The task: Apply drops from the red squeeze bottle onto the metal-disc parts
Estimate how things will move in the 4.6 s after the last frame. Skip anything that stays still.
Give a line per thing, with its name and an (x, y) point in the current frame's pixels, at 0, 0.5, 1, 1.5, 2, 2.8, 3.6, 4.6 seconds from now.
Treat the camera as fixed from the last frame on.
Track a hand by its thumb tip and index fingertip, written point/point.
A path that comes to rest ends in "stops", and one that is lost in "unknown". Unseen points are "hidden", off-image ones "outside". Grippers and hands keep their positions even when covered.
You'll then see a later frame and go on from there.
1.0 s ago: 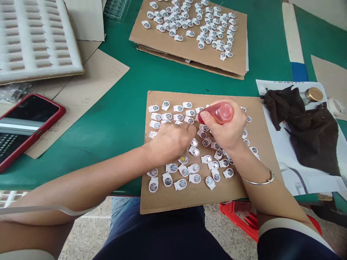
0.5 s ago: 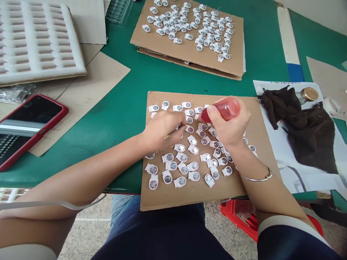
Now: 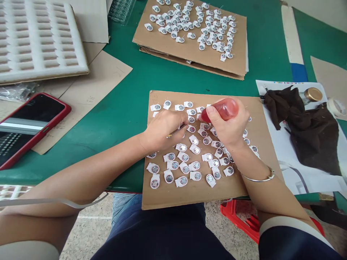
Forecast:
red squeeze bottle: (220, 111) (218, 112) (217, 113) (218, 113) (218, 113) (216, 114) (252, 99) (263, 73)
thin yellow-tipped pick tool: (174, 131) (174, 131) (173, 128) (173, 127) (173, 126) (171, 124) (173, 126) (175, 119)
left hand: (184, 127)/(186, 128) (185, 127)/(186, 128) (185, 126)/(186, 127) (185, 124)/(186, 126) (184, 124)/(186, 126) (185, 123)/(185, 126) (184, 125)/(186, 126) (188, 116)/(187, 117)
right hand: (206, 108)/(217, 106) (205, 110)/(215, 107) (204, 111)/(213, 109) (204, 111)/(213, 109) (204, 111)/(213, 109) (203, 112)/(211, 109) (257, 87)/(250, 93) (276, 53)/(261, 69)

